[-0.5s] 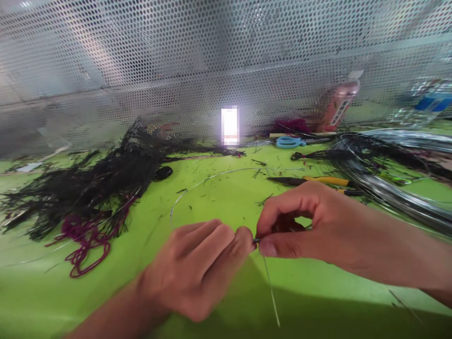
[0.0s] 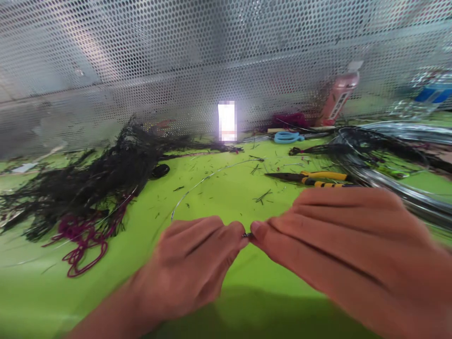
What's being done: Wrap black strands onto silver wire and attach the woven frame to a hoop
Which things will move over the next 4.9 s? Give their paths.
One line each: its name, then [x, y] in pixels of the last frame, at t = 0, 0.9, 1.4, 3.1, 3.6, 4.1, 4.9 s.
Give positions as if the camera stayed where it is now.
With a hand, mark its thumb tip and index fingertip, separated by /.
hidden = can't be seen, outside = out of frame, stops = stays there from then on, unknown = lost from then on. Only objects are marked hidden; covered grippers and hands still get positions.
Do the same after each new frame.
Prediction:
thin silver wire piece with black strand: [247, 235] [247, 233] [243, 233] [251, 242] [255, 251] [248, 246] [254, 248]
left hand: [245, 238]/[239, 243] [233, 232]/[235, 233] [230, 232]/[234, 235] [231, 242]/[233, 249] [233, 242]/[235, 252] [234, 242]/[238, 242] [238, 241]/[241, 247]
right hand: [280, 236]/[281, 264] [247, 235]/[246, 242] [263, 241]/[254, 246] [256, 242]/[254, 257] [257, 253]/[253, 255] [284, 253]/[252, 263] [257, 245]/[269, 264]

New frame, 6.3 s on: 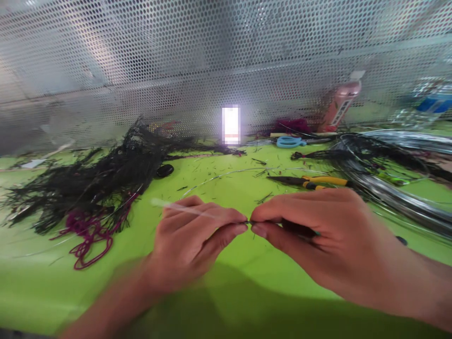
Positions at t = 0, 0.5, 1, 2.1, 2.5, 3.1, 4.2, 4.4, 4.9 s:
thin silver wire piece with black strand: [249, 222] [248, 220] [242, 217] [248, 213] [246, 213] [246, 219] [257, 219] [247, 224] [244, 221]
left hand: [251, 223]/[245, 227] [244, 217]/[243, 219] [225, 206]/[238, 211] [243, 214]/[247, 214] [246, 214]/[247, 203] [241, 224]/[248, 221] unknown

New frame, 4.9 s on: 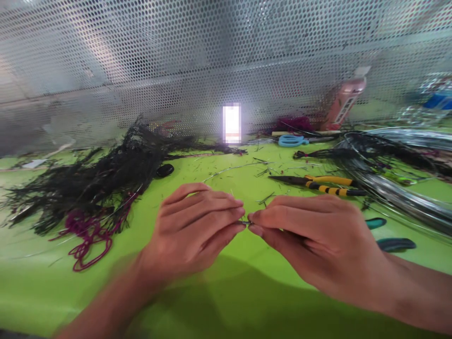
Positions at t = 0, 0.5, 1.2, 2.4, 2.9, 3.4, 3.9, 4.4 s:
thin silver wire piece with black strand: [246, 223] [245, 221] [244, 228] [245, 224] [248, 227] [247, 231] [256, 227] [260, 230]
left hand: [245, 221]/[249, 222] [228, 213]/[243, 217] [253, 227]/[241, 236] [243, 223]/[242, 241] [244, 228]/[242, 224] [255, 237]/[239, 245] [250, 235]/[253, 219] [258, 231]/[259, 232]
right hand: [262, 222]/[254, 236] [261, 225]/[259, 245] [261, 231]/[254, 245] [258, 225]/[255, 240] [263, 228]/[261, 244] [260, 231]/[259, 247] [268, 229]/[267, 240] [275, 230]/[273, 242]

